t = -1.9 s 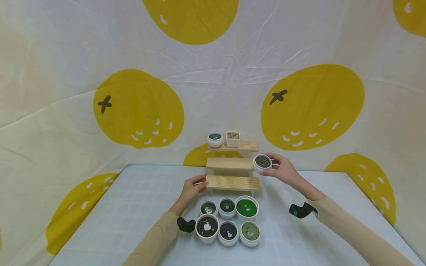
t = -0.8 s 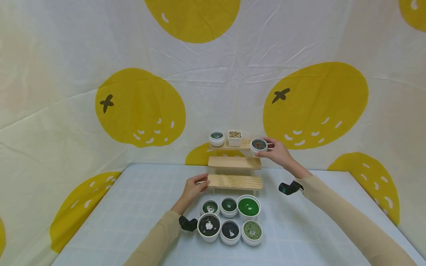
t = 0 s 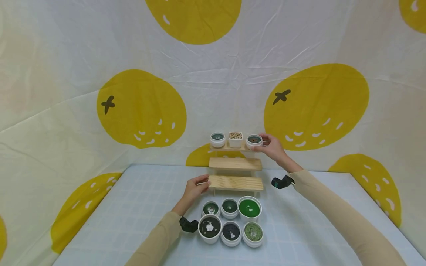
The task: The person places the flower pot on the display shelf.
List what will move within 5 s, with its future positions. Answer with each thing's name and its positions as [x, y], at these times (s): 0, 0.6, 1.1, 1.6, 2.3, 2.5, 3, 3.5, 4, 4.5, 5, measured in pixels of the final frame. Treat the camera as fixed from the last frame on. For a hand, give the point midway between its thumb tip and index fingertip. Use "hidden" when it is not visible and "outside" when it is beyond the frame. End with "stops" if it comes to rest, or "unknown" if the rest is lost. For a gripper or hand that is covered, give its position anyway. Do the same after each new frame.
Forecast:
right hand: [255, 142] [255, 140] [256, 140] [259, 141] [264, 153] [263, 160] [261, 176] [260, 190] [259, 201] [255, 207] [252, 209]

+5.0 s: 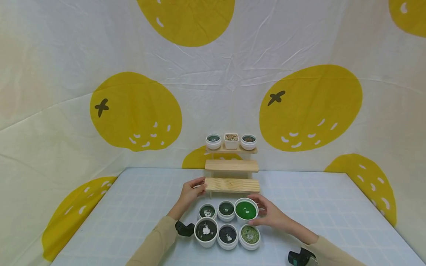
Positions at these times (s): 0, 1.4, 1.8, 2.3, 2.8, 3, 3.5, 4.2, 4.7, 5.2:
large white pot with bright green filling: [246, 211] [247, 205] [246, 197] [241, 187] [232, 178] [228, 175] [224, 166] [220, 159] [217, 159] [215, 159]
right hand: [248, 211] [247, 205] [246, 197] [241, 187] [231, 176] [228, 173] [224, 164] [220, 157] stops

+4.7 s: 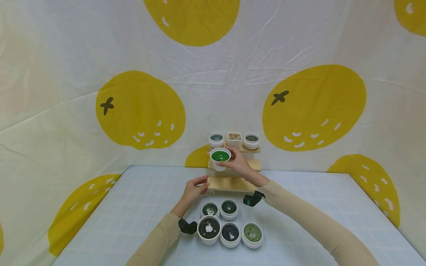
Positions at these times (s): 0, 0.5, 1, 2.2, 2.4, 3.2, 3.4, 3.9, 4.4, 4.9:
right hand: [220, 156] [220, 155] [220, 154] [225, 156] [228, 158] [239, 170] [240, 176] [243, 195] [247, 213] [253, 226]

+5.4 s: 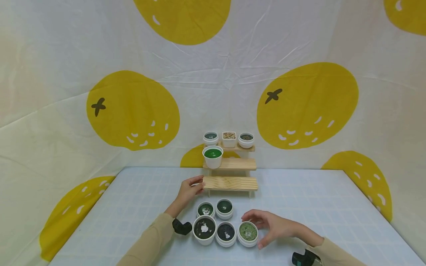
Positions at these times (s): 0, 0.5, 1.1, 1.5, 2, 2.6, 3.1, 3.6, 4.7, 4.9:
small round white pot with light green filling: [248, 233] [248, 233] [248, 233] [248, 233] [248, 228] [247, 209] [246, 197] [244, 183] [237, 162] [236, 161]
right hand: [250, 234] [250, 235] [248, 234] [248, 235] [248, 231] [246, 212] [245, 200] [243, 185] [236, 164] [236, 163]

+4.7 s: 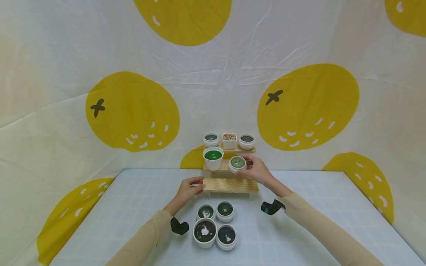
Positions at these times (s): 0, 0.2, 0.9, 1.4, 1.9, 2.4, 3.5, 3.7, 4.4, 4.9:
right hand: [237, 166] [236, 165] [235, 162] [235, 161] [234, 161] [237, 163] [235, 188] [234, 195] [232, 210] [228, 213]

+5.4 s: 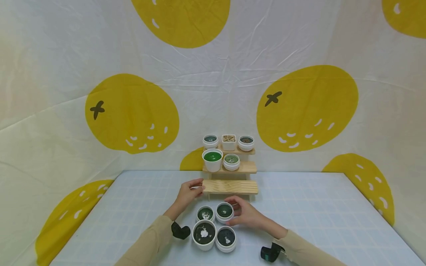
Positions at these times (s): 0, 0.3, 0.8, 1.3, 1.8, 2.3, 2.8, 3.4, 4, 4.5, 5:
small round white pot with dark green filling: [224, 212] [225, 212] [225, 212] [230, 213] [239, 209] [251, 203] [257, 194] [260, 181] [257, 168] [255, 162] [252, 162]
right hand: [225, 214] [224, 214] [224, 215] [230, 216] [238, 212] [249, 205] [256, 195] [259, 182] [257, 169] [255, 163] [252, 163]

